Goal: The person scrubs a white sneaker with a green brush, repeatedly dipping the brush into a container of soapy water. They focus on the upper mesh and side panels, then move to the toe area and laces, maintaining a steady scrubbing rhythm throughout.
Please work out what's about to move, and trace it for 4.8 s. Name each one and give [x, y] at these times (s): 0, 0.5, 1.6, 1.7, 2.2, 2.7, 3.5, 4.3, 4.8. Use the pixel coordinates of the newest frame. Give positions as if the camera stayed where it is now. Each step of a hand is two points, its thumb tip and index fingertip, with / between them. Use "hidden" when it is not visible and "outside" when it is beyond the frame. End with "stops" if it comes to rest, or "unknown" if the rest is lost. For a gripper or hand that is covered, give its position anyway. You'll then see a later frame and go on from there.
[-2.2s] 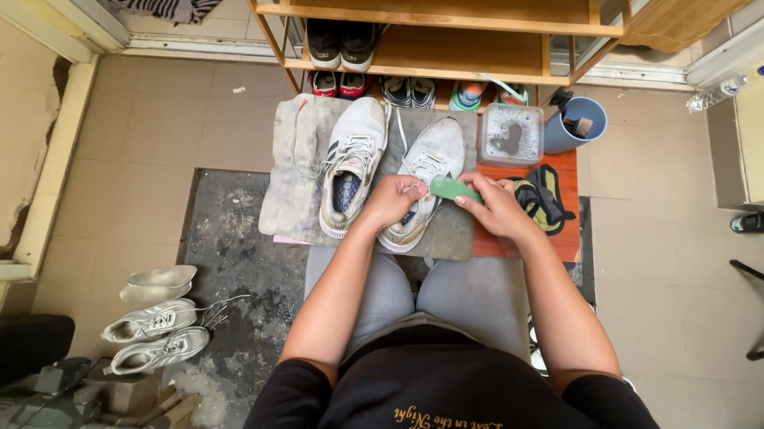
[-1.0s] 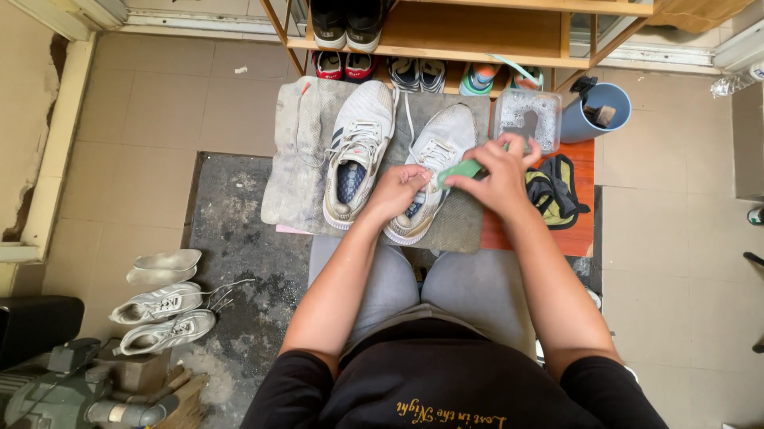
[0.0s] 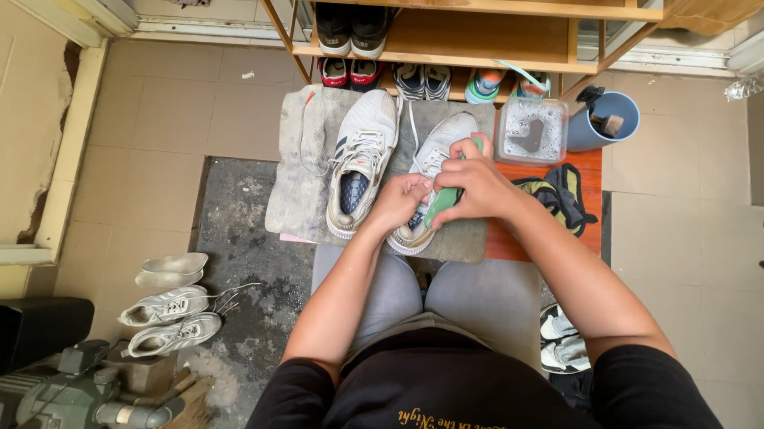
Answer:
green scrub brush: [449, 194] [450, 184] [455, 166] [441, 189] [451, 168] [450, 174] [443, 222] [454, 215] [465, 194]
right hand: [430, 228]/[442, 191] [434, 225]/[453, 180] [430, 193]/[459, 155] [427, 230]/[438, 182] [431, 200]/[455, 159] [428, 203]/[454, 163] [409, 237]/[446, 217] [422, 223]/[463, 209] [437, 194]/[479, 189]

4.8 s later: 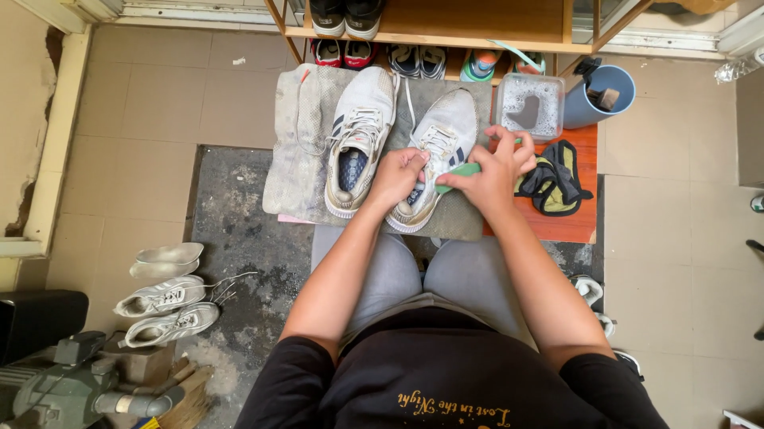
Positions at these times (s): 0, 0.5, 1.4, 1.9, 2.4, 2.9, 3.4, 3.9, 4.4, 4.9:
green scrub brush: [463, 172] [463, 165] [452, 158] [460, 134] [440, 127] [430, 134] [429, 127] [433, 109] [443, 96] [430, 106]
left hand: [424, 156]/[429, 175] [424, 156]/[430, 175] [425, 160]/[433, 175] [426, 161]/[434, 171] [434, 183]/[433, 157] [436, 206]/[425, 164] stops
right hand: [435, 173]/[477, 167] [444, 161]/[478, 159] [458, 170]/[450, 155] [466, 146]/[464, 129] [444, 138]/[439, 124] [429, 141]/[419, 122] [432, 128]/[427, 115] [439, 117]/[432, 101] [450, 107]/[446, 86] [433, 116]/[433, 103]

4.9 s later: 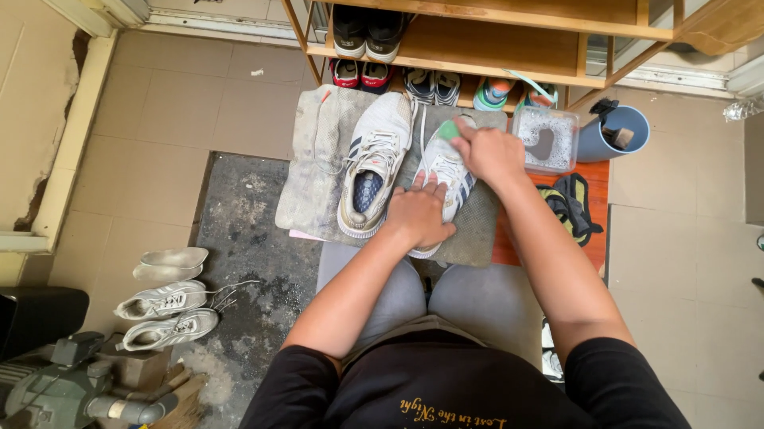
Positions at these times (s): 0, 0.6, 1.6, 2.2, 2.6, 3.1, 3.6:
green scrub brush: [450, 131] [447, 125] [456, 160] [462, 161] [485, 182] [495, 182] [508, 186]
white sneaker with navy stripes: [444, 176] [444, 176] [443, 177] [446, 183] [446, 182] [448, 182] [460, 198]
left hand: [453, 226]/[443, 186] [453, 226]/[442, 186] [453, 224]/[443, 184] [453, 226]/[426, 181] [440, 245]/[423, 197] [443, 236]/[457, 221] [440, 240]/[421, 208]
right hand: [453, 141]/[453, 128] [449, 136]/[450, 121] [459, 168]/[462, 153] [460, 169]/[465, 153] [476, 186]/[489, 163] [489, 192]/[497, 165] [486, 198]/[518, 172]

